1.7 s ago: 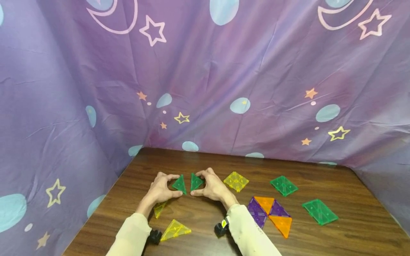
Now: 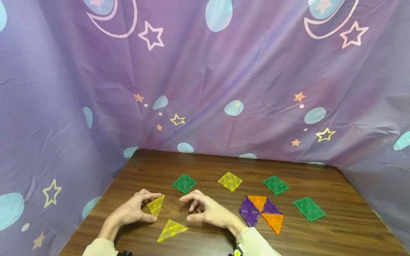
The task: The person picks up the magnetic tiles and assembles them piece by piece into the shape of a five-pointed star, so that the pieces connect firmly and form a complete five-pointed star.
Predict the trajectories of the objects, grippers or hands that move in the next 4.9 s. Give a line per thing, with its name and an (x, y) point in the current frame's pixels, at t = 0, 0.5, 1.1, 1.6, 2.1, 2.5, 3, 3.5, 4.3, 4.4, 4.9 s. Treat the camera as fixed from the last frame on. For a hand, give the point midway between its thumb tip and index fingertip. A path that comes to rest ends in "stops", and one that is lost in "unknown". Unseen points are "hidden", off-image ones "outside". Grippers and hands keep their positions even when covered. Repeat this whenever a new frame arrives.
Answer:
yellow triangle tile: (156, 206) (156, 206) (162, 211) (163, 212) (163, 212) stops
yellow triangle tile: (172, 230) (179, 211) (178, 211) (173, 211) (172, 213) (174, 213) stops
purple and orange tile assembly: (261, 213) (261, 213) (261, 213) (261, 213) (261, 213) (261, 213) (261, 213) (252, 211) stops
left hand: (168, 205) (167, 205) (175, 210) (177, 210) (177, 212) (177, 212) (184, 203) (236, 202) (241, 209) (241, 210) (246, 215)
right hand: (190, 207) (190, 219) (182, 209) (178, 210) (215, 187) (265, 180) (270, 202) (260, 200) (268, 210) (267, 211) (264, 214)

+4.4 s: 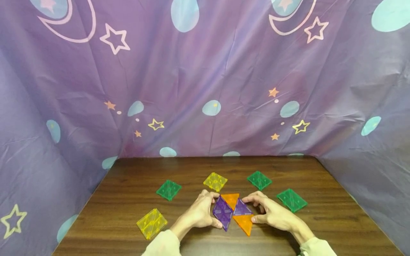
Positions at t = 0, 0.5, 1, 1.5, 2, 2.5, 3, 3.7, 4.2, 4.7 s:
left hand: (226, 209) (231, 214) (231, 214) (233, 214) (233, 204) (232, 201) (235, 209) (229, 212) (224, 211) (223, 211)
right hand: (251, 208) (247, 210) (249, 207) (246, 206) (246, 202) (244, 204) (241, 206) (240, 209) (241, 210) (279, 182)

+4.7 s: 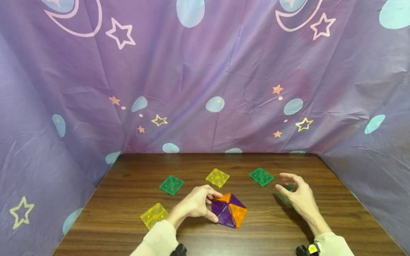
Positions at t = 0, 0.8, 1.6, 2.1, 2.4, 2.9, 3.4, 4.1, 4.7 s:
purple and orange tile assembly: (229, 210) (230, 222) (233, 231) stops
green two-tile diamond: (288, 195) (278, 199) (246, 197) (244, 196) (243, 196) (246, 193) (244, 194) (244, 196) (243, 192)
left hand: (226, 207) (224, 213) (239, 193) (239, 195) (240, 194) (244, 191) (242, 187) (239, 188) (239, 195)
right hand: (281, 179) (275, 193) (254, 192) (252, 193) (252, 192) (254, 187) (256, 187) (256, 186) (259, 185)

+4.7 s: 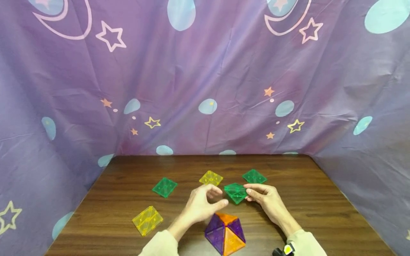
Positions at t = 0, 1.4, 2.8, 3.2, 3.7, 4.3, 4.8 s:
purple and orange tile assembly: (225, 233) (216, 212) (222, 231) stops
green two-tile diamond: (236, 193) (229, 206) (241, 235) stops
green two-tile diamond: (254, 177) (254, 177) (244, 185) (237, 193) (233, 195) (232, 193) (234, 197)
left hand: (231, 196) (221, 204) (229, 198) (232, 194) (231, 194) (231, 189) (231, 191)
right hand: (251, 186) (243, 196) (254, 184) (248, 188) (245, 190) stops

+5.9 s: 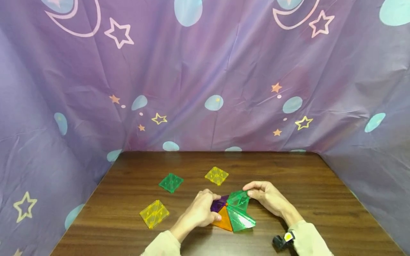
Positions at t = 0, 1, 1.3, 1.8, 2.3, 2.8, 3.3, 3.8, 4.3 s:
yellow two-tile diamond: (217, 176) (217, 176) (219, 176) (225, 180) (228, 184) (229, 182) (227, 183) (226, 183) (217, 177)
left hand: (227, 206) (220, 186) (223, 178) (227, 181) (226, 183) (227, 179) (224, 178) (222, 178) (213, 172)
right hand: (250, 191) (253, 177) (251, 176) (246, 180) (242, 183) (242, 180) (253, 176) (260, 210) (256, 207)

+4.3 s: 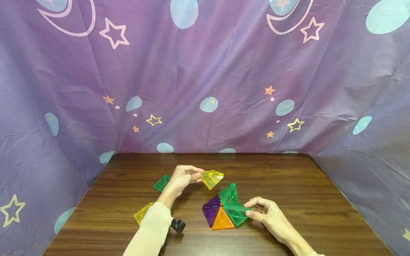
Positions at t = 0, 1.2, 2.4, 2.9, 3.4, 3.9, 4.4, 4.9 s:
green triangle tile: (160, 184) (160, 184) (179, 194) (191, 203) (192, 206) (193, 202) stops
green triangle tile: (167, 179) (167, 179) (183, 188) (189, 195) (192, 197) (194, 191) stops
purple and orange tile assembly: (220, 213) (222, 198) (226, 186) stops
green two-tile diamond: (237, 214) (237, 194) (241, 187) stops
green two-tile diamond: (229, 195) (223, 180) (235, 173) stops
yellow two-tile diamond: (211, 178) (208, 188) (216, 173) stops
left hand: (208, 173) (201, 175) (183, 189) (186, 194) (191, 201) (193, 194) (193, 187) (192, 187)
right hand: (250, 208) (248, 184) (249, 173) (208, 191) (205, 197) (208, 193) (209, 189) (243, 160)

